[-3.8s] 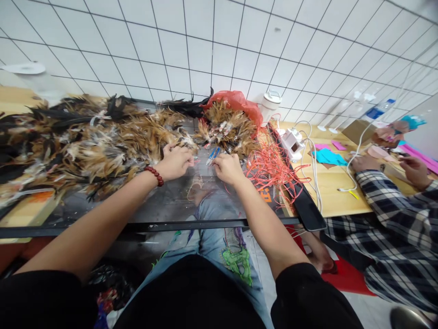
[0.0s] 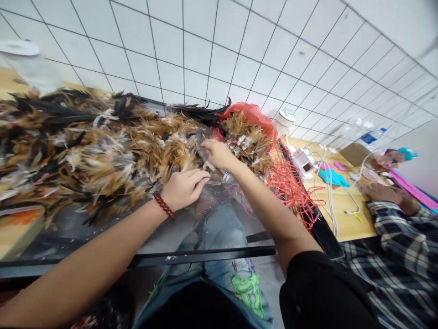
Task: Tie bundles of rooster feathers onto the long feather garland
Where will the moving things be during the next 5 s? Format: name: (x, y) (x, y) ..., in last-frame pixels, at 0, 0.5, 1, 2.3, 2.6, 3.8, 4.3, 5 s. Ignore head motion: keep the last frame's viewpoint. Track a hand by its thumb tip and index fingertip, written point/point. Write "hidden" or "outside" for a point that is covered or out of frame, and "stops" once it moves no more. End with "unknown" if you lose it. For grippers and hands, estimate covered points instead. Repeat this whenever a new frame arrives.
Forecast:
small brown feather bundle: hidden hidden hidden (212, 156) (216, 154) (211, 155) (214, 156) (224, 158)
left hand: (206, 179)/(209, 177) (208, 188)/(211, 189) (208, 187)/(209, 190) (215, 168)/(212, 167) (227, 164)/(218, 169) (219, 162)/(213, 166) (222, 170)/(212, 172) (215, 170)/(214, 176)
right hand: (208, 152)/(197, 149) (190, 132)/(192, 119) (173, 134)/(170, 135) (222, 161)/(220, 165) (220, 165)/(219, 167) (222, 169)/(219, 167) (219, 170)/(216, 172) (221, 170)/(220, 177)

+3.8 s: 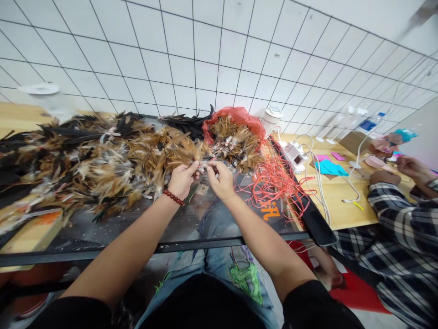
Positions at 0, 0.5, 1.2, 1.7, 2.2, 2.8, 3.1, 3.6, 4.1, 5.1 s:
small brown feather bundle: (196, 156) (201, 157) (210, 158) (243, 141) hidden hidden hidden hidden hidden hidden
left hand: (203, 162)/(200, 166) (208, 168)/(200, 172) (203, 170)/(203, 175) (195, 166)/(193, 153) (188, 163)/(184, 152) unknown
right hand: (209, 168)/(206, 166) (207, 169)/(205, 171) (207, 169)/(208, 175) (243, 144)/(245, 142) (213, 155)/(213, 154) (201, 164)/(201, 170) (198, 164)/(199, 165) (201, 162)/(203, 168) (202, 161)/(203, 164) unknown

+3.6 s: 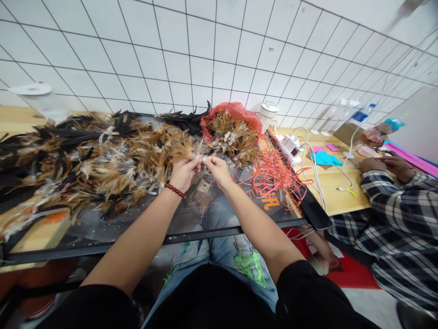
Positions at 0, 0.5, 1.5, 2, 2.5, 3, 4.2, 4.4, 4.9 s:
small golden feather bundle: hidden hidden hidden hidden (201, 147) (205, 150) (221, 149) (219, 150) (223, 145)

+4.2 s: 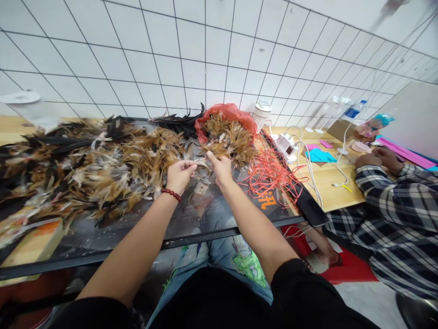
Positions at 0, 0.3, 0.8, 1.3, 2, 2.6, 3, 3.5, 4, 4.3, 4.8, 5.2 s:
small golden feather bundle: (216, 151) (214, 152) (218, 147) (234, 128) hidden hidden hidden hidden hidden hidden hidden hidden
brown feather bundle with a long dark plume: hidden hidden hidden hidden hidden (195, 145) (188, 144) (196, 147) (204, 151) (205, 152) (187, 151) (180, 148)
left hand: (200, 165)/(196, 165) (201, 163)/(198, 162) (202, 169)/(199, 167) (181, 158)/(178, 151) (178, 158)/(181, 155) (199, 162)/(198, 161) (199, 162)/(197, 164) (203, 164)/(202, 167) (205, 168)/(200, 172) (206, 169)/(202, 171) (200, 164)/(193, 165) (193, 157)/(189, 159)
right hand: (208, 150)/(208, 158) (203, 154)/(204, 160) (207, 148)/(208, 153) (232, 131)/(233, 123) (188, 154)/(192, 155) (196, 156)/(201, 157) (193, 156)/(197, 159) (197, 155)/(202, 160) (193, 155)/(201, 163) (196, 155)/(201, 162) (195, 160)/(196, 159) (191, 163)/(193, 162)

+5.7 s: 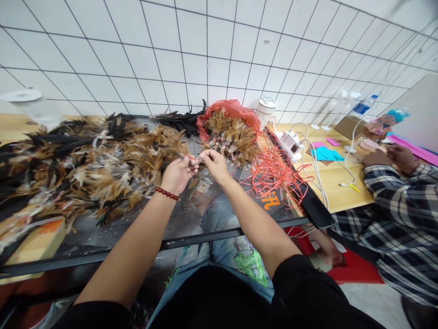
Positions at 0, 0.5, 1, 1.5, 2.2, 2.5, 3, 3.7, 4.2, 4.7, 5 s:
blue-handled thread snips: hidden hidden (216, 164) (213, 165) (208, 165) (207, 164) (208, 165) (208, 168) (210, 163) (208, 167) (206, 167)
left hand: (193, 154)/(193, 159) (195, 156)/(193, 160) (193, 156)/(190, 158) (198, 159)/(195, 162) (197, 159)/(195, 161) (201, 160)/(196, 160) (204, 163)/(200, 162) (207, 165)/(202, 167) (196, 156)/(195, 159) (196, 158)/(197, 160) (200, 160)/(199, 162)
right hand: (200, 155)/(201, 158) (201, 153)/(202, 158) (230, 159)/(229, 161) (216, 164)/(215, 164) (209, 169)/(204, 161) (208, 167)/(206, 160) (208, 167)/(204, 164) (207, 169)/(203, 172) (212, 168)/(210, 165) (208, 171)/(207, 167) (208, 172)/(206, 167)

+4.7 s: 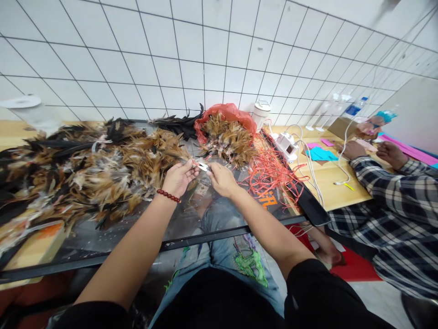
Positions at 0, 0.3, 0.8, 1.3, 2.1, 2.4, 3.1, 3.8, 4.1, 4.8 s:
blue-handled thread snips: (206, 169) (205, 169) (205, 170) (205, 183) (208, 171) (207, 183) (211, 188) (208, 192) (212, 197) (207, 195)
brown feather bundle with a long dark plume: (179, 155) (180, 156) (181, 156) (181, 149) (185, 146) (187, 145) hidden hidden hidden hidden
right hand: (207, 173)/(205, 168) (206, 173)/(204, 169) (205, 173)/(203, 171) (203, 187)/(203, 183) (206, 174)/(208, 171) (201, 186)/(205, 181) unknown

